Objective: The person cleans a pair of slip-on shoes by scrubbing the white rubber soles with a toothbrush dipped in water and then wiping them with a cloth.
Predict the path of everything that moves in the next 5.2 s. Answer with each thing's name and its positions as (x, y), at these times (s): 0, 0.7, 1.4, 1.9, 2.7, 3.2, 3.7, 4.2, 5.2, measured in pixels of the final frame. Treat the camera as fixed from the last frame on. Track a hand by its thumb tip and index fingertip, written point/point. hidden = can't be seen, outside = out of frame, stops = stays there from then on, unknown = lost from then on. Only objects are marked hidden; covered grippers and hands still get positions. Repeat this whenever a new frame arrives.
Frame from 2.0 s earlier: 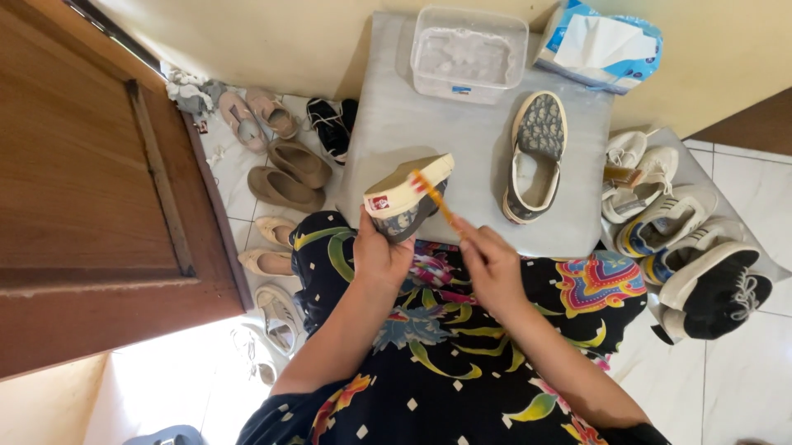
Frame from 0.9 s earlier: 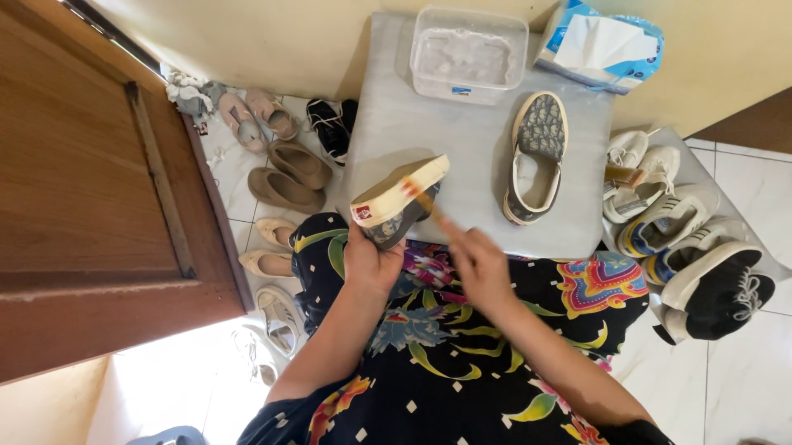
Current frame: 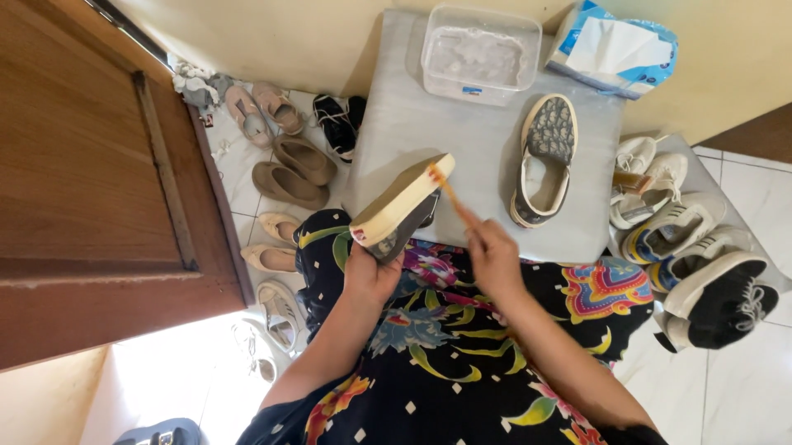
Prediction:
orange toothbrush: (455, 201) (450, 193) (491, 80) (502, 75) (532, 80) (466, 188) (436, 215) (475, 186) (453, 194)
left hand: (362, 227)/(377, 221) (366, 233)/(377, 229) (370, 272)/(364, 241) (364, 258)/(370, 240) (389, 253)/(383, 239) (389, 250)/(381, 231) (387, 245)/(383, 233) stops
right hand: (467, 238)/(456, 216) (467, 222)/(454, 203) (508, 81)/(495, 78) (528, 90)/(502, 72) (537, 126)/(539, 94) (484, 228)/(470, 195) (460, 251)/(445, 224) (484, 221)/(479, 194) (467, 234)/(459, 205)

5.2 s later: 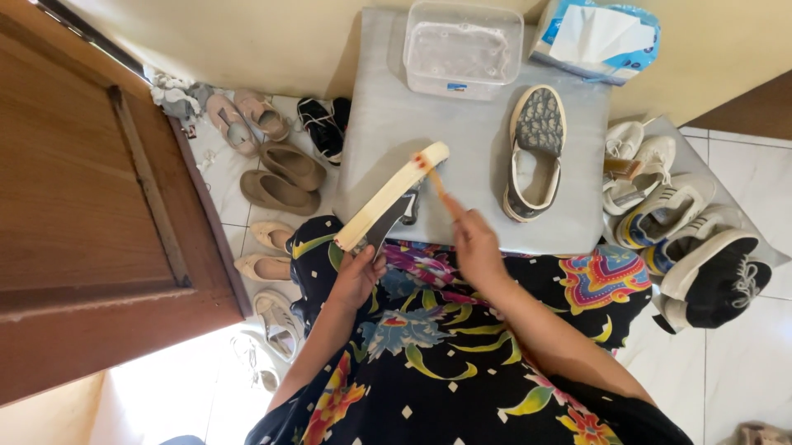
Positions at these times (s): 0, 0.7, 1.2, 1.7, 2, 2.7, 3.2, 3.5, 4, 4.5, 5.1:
orange toothbrush: (441, 190) (416, 216) (446, 188) (429, 213) (438, 195) (444, 190) (441, 190) (450, 183) (450, 185) (468, 175) (433, 193)
right hand: (458, 229)/(447, 201) (442, 250)/(424, 225) (466, 225)/(454, 199) (444, 247)/(429, 232) (454, 238)/(439, 208) (464, 226)/(451, 204) (455, 229)/(445, 202) (465, 219)/(452, 192) (465, 221)/(453, 193) (476, 207)/(471, 180) (451, 229)/(440, 203)

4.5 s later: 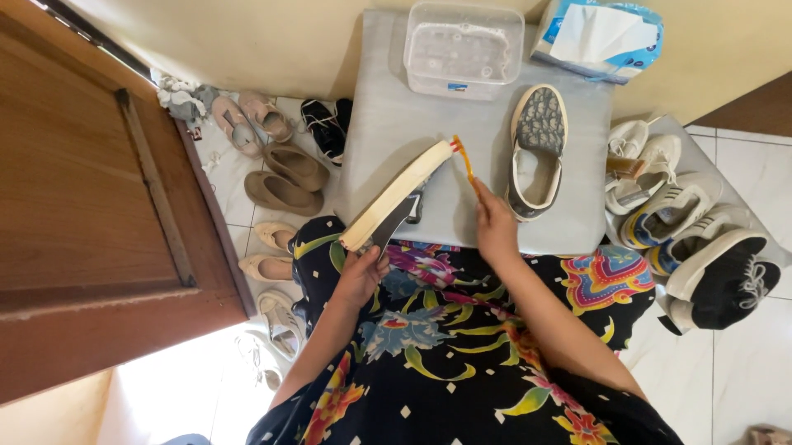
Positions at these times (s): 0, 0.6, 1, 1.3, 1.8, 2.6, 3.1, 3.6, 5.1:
orange toothbrush: (471, 176) (436, 193) (449, 183) (443, 192) (450, 192) (442, 189) (461, 177) (408, 225) (404, 228)
right hand: (480, 207)/(475, 180) (454, 229)/(444, 203) (464, 217)/(454, 190) (462, 225)/(450, 202) (470, 222)/(455, 198) (460, 223)/(447, 197) (475, 211)/(467, 182) (432, 258)/(409, 230) (429, 258)/(403, 231)

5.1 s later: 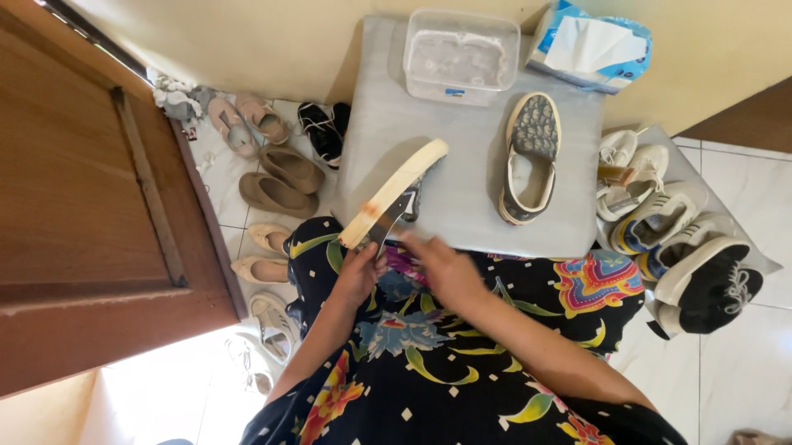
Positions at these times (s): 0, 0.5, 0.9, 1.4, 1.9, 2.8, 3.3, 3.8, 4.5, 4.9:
patterned slip-on shoe with white sole: (394, 199) (395, 198) (396, 200) (397, 201) (395, 197) (413, 184) (412, 178) (396, 182) (395, 175) (391, 174)
orange toothbrush: (401, 231) (399, 232) (405, 228) (425, 207) (396, 236) (439, 196) (410, 225) (484, 201) (475, 193) (475, 193)
left hand: (378, 240)/(372, 240) (379, 242)/(373, 237) (382, 244)/(376, 233) (383, 244)/(377, 228) (379, 242)/(374, 228) (413, 209)/(375, 200) (411, 209)/(380, 202) (373, 212)/(372, 220) (361, 208)/(373, 234) (361, 217)/(375, 220)
right hand: (425, 261)/(400, 234) (429, 265)/(403, 237) (433, 263)/(410, 234) (447, 246)/(430, 217) (428, 266)/(404, 241) (465, 235)/(451, 207) (442, 258)/(420, 236) (494, 218)/(492, 203) (500, 236)/(493, 212) (590, 86)/(586, 82)

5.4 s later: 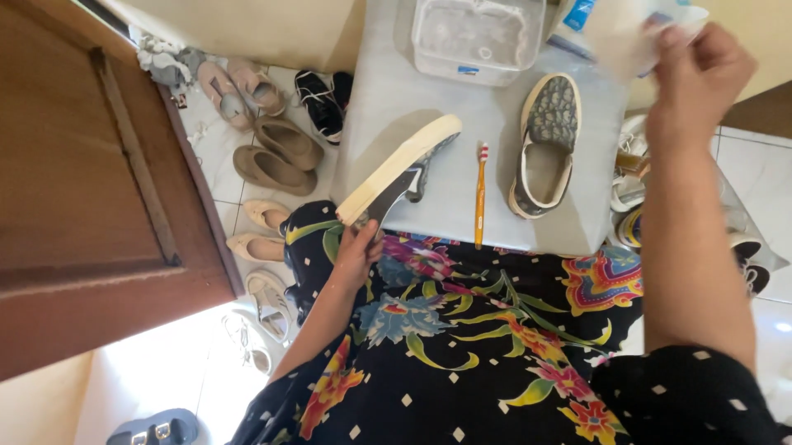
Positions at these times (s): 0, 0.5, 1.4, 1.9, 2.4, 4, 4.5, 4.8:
white tissue sheet: (637, 33) (446, 131) (408, 169) (420, 158) (378, 190) (373, 185) (377, 188) (385, 176)
blue and white tissue pack: (606, 31) (579, 54) stops
left hand: (376, 223)/(373, 206) (386, 225)/(379, 205) (393, 220)/(378, 204) (396, 218)/(379, 199) (389, 216)/(379, 201) (394, 222)/(374, 198) (389, 215)/(383, 208) (388, 216)/(383, 207)
right hand: (666, 27)/(657, 25) (460, 113)/(464, 106) (404, 183)/(408, 173) (426, 158)/(422, 158) (362, 211)/(367, 204) (383, 204)/(376, 201) (382, 202)/(381, 200) (394, 189)/(391, 184)

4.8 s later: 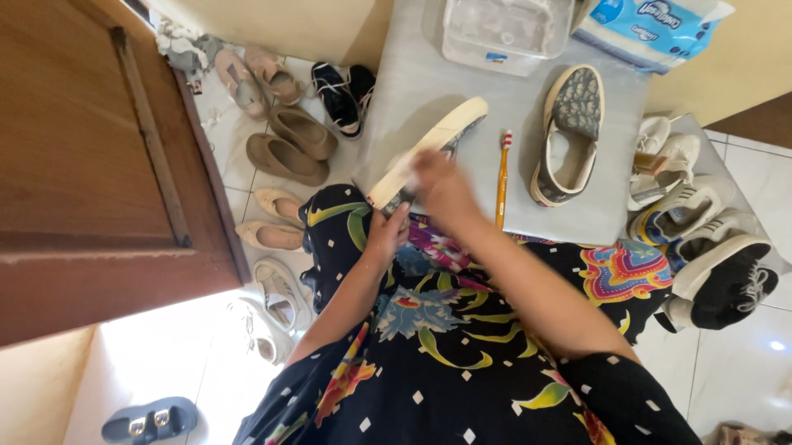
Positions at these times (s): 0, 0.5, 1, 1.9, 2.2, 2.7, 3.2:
patterned slip-on shoe with white sole: (428, 152) (429, 156) (423, 163) (405, 131) (394, 128) stops
white tissue sheet: (406, 167) (383, 192) (440, 123) (399, 175) (416, 186) (358, 266) (464, 204)
left hand: (405, 207)/(401, 199) (408, 208)/(401, 196) (409, 206)/(400, 196) (399, 189)/(399, 216) (446, 210)/(432, 214) (442, 112)/(442, 109) (400, 171)/(400, 174)
right hand: (416, 179)/(413, 174) (393, 199)/(389, 197) (442, 138)/(440, 132) (402, 181)/(397, 170) (423, 185)/(413, 174) (370, 266)/(358, 264) (467, 203)/(468, 188)

